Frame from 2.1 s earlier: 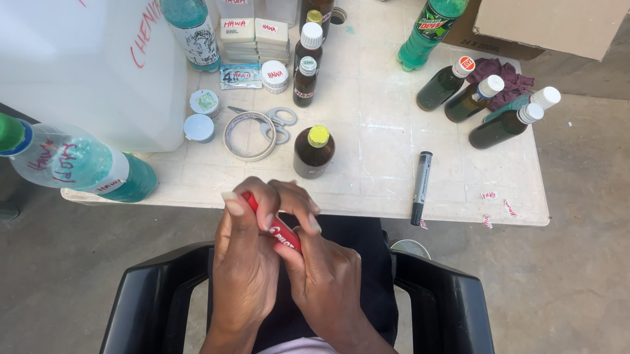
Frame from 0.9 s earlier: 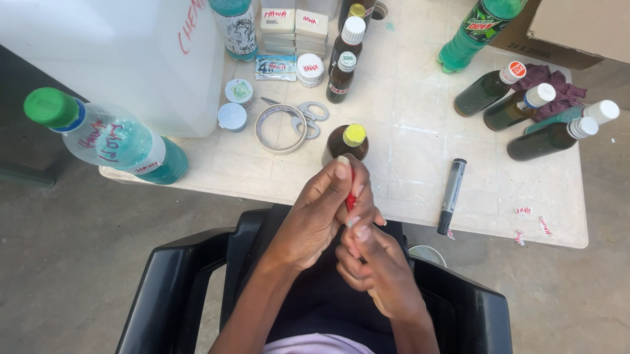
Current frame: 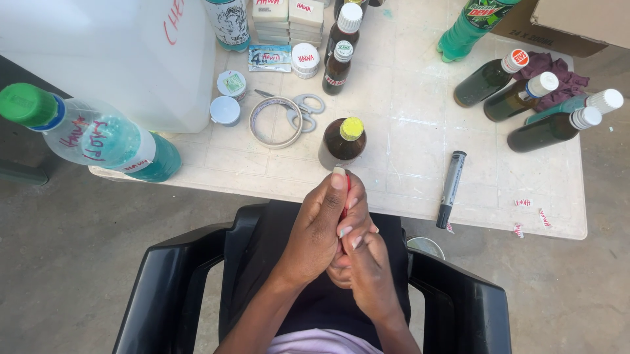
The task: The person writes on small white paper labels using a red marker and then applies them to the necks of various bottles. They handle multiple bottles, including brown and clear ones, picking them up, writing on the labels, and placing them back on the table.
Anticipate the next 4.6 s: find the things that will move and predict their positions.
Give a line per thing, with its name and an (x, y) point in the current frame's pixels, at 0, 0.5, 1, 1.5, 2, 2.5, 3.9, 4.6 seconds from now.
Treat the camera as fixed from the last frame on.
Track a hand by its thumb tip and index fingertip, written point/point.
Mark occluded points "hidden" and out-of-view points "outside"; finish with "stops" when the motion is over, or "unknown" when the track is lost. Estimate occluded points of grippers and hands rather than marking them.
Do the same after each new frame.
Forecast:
red permanent marker: (345, 208) (323, 228) (372, 206) (425, 207) (425, 200) (414, 200) (361, 211) (367, 210)
red marker cap: (348, 184) (306, 173) (267, 163) (295, 148) (320, 135) hidden hidden hidden
brown bottle with yellow cap: (342, 144) (342, 144) (342, 144) (343, 142) (342, 155) (340, 154) (329, 149) (329, 152)
left hand: (336, 175)/(353, 212) (288, 154)/(302, 176) (280, 150)/(283, 138) (365, 152)/(347, 117) (372, 145)/(342, 127) (346, 124)/(343, 128) (322, 134)/(337, 127) (325, 135)/(337, 128)
right hand: (353, 232)/(353, 267) (319, 229)/(314, 235) (379, 214)/(366, 200) (424, 215)/(429, 199) (436, 184)/(417, 190) (394, 180)/(409, 168) (334, 174)/(350, 175) (335, 172)/(353, 175)

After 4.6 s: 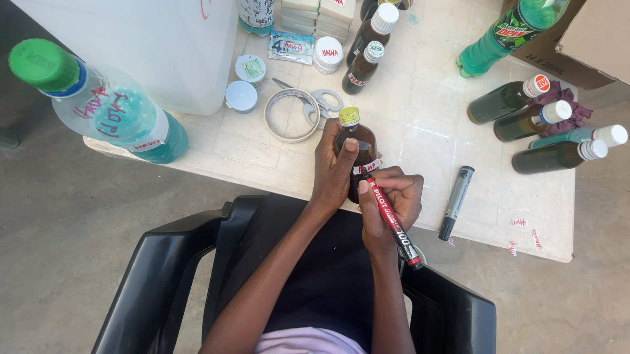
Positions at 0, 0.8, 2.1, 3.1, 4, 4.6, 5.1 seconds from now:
red permanent marker: (393, 220) (404, 220) (404, 219) (411, 213) stops
right hand: (364, 178)/(381, 183) (374, 184)/(389, 187) (371, 180)/(388, 185) (379, 181)/(392, 183) (379, 180)/(393, 183) (381, 179)/(395, 182) (383, 177)/(397, 181)

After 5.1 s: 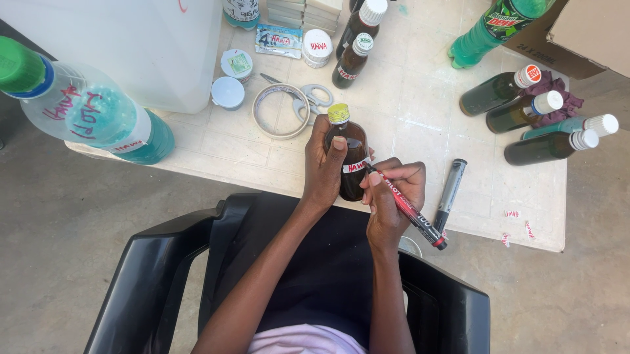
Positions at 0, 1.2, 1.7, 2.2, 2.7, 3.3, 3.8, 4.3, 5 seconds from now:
red permanent marker: (406, 206) (411, 206) (410, 206) (431, 216) (428, 218) (448, 216) (461, 266) (388, 294) (418, 341)
red marker cap: hidden hidden hidden hidden hidden hidden (325, 160) (370, 217) (405, 301)
brown bottle with yellow cap: (348, 154) (349, 155) (349, 155) (361, 159) (385, 147) (392, 162) (383, 169) stops
left hand: (341, 137)/(351, 131) (341, 137)/(351, 129) (341, 137)/(352, 130) (376, 150)/(362, 131) (417, 158)/(392, 129) (425, 179)/(401, 139) (334, 157)/(346, 141) (361, 203)/(366, 215) (408, 282)/(424, 315)
right hand: (374, 173)/(388, 177) (377, 173)/(390, 175) (377, 175)/(390, 177) (409, 185)/(414, 187) (419, 179)/(426, 184) (439, 176)/(443, 184) (452, 222)/(453, 227) (359, 251)/(382, 253) (422, 306)/(459, 306)

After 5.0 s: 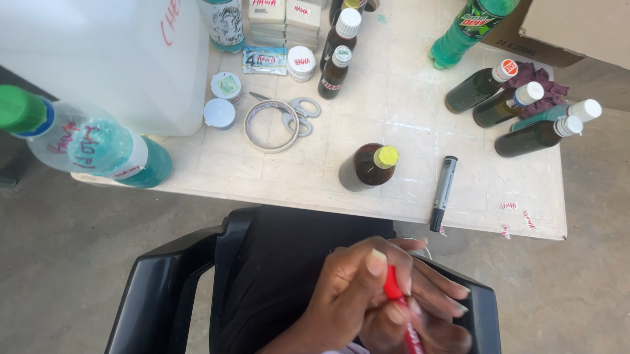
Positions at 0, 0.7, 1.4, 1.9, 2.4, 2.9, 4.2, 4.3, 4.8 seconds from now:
red permanent marker: (406, 320) (268, 233) (285, 251) (295, 230) (285, 225) (291, 240) (319, 246) (320, 247) (323, 253)
red marker cap: (392, 283) (243, 180) (287, 197) (291, 179) (266, 174) (268, 189) (306, 197) (307, 198) (313, 206)
brown bottle with yellow cap: (368, 167) (368, 167) (375, 102) (369, 37) stops
small white label with red writing: (443, 231) (443, 231) (443, 231) (443, 231) (443, 231) (443, 231) (443, 231) (443, 231) (465, 222)
left hand: (379, 256)/(402, 289) (230, 164)/(247, 173) (289, 162)/(290, 193) (283, 152)/(297, 173) (257, 159)/(266, 170) (255, 173)/(267, 187) (298, 180)/(307, 192) (301, 181)/(309, 192) (307, 186)/(315, 201)
right hand: (414, 290)/(450, 288) (352, 208)/(389, 184) (353, 117)/(392, 95) (344, 58)/(378, 32) (460, 163)/(473, 155) (528, 149)/(564, 152) (481, 195)/(486, 189) (491, 222)/(495, 212) (482, 221)/(478, 221)

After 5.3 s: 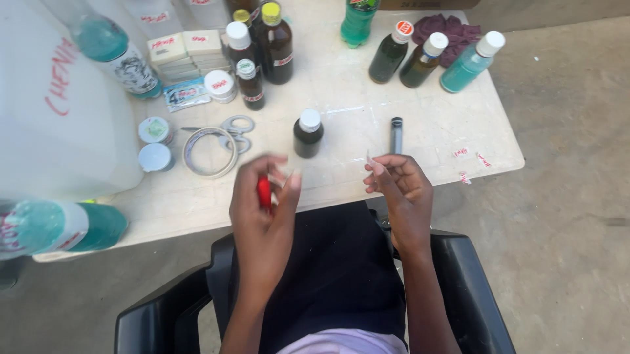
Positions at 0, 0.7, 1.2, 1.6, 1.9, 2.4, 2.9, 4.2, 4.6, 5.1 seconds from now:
red permanent marker: (265, 202) (290, 194) (311, 201) (319, 203) (316, 211) (275, 216) (274, 214) (293, 210) (290, 214) (290, 231)
red marker cap: (264, 191) (286, 160) (293, 169) (299, 170) (298, 177) (252, 184) hidden (289, 186) stops
dark bottle with white cap: (308, 135) (307, 142) (300, 150) (308, 155) (308, 160) (263, 164) (275, 161) (298, 167) stops
black and grey marker: (396, 143) (396, 143) (396, 143) (469, 187) (478, 178) (381, 101) (370, 89) stops
small white label with red writing: (370, 159) (343, 140) (327, 145) (315, 149) (316, 158) (275, 162) (292, 163) (316, 168) (320, 166) (321, 167)
left hand: (291, 176)/(283, 164) (313, 141)/(301, 132) (309, 142)/(306, 142) (329, 143)/(317, 142) (329, 152)/(314, 146) (279, 157)/(266, 151) (254, 154)/(276, 151) (309, 165)/(297, 153) (293, 163)/(300, 152) (286, 161)/(300, 149)
right hand: (377, 166)/(374, 161) (347, 145)/(346, 143) (311, 177)/(314, 155) (466, 164)/(487, 162) (470, 168)/(486, 163) (376, 107)/(374, 88) (363, 124)/(364, 109) (311, 167)/(315, 162) (320, 160)/(318, 160) (328, 157)/(323, 157)

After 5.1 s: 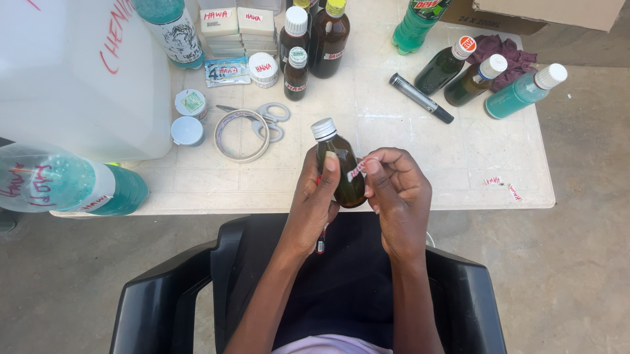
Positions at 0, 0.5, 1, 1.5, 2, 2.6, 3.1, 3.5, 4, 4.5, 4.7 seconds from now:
red permanent marker: (321, 231) (327, 198) (327, 222) (321, 207) (430, 191) (393, 190) (370, 225) (326, 222) (327, 231) (403, 193) (439, 188)
red marker cap: (325, 186) (327, 187) (326, 194) (300, 181) (441, 160) (399, 158) (373, 203) (325, 213) (296, 190) (270, 169) (303, 156)
dark bottle with white cap: (340, 165) (344, 169) (351, 179) (314, 158) (310, 150) (327, 158) (333, 159) stops
small white label with red writing: (357, 170) (363, 162) (362, 180) (318, 149) hidden hidden hidden hidden hidden hidden hidden
left hand: (332, 160)/(343, 148) (356, 170)/(350, 147) (354, 180)/(362, 158) (311, 157)/(316, 133) (331, 159)/(309, 134) (349, 168)/(328, 136) (331, 205)/(356, 168) (333, 217)/(341, 250) (304, 195)/(325, 222) (297, 166)/(290, 148) (354, 171)/(319, 136)
right hand: (375, 163)/(369, 162) (366, 165)/(367, 155) (376, 164)/(371, 159) (342, 217)/(332, 218) (424, 204)/(409, 204) (395, 203)/(374, 193) (377, 232)/(346, 244) (332, 256)/(329, 280) (324, 240)/(329, 224) (404, 215)/(415, 210) (442, 219)/(447, 191)

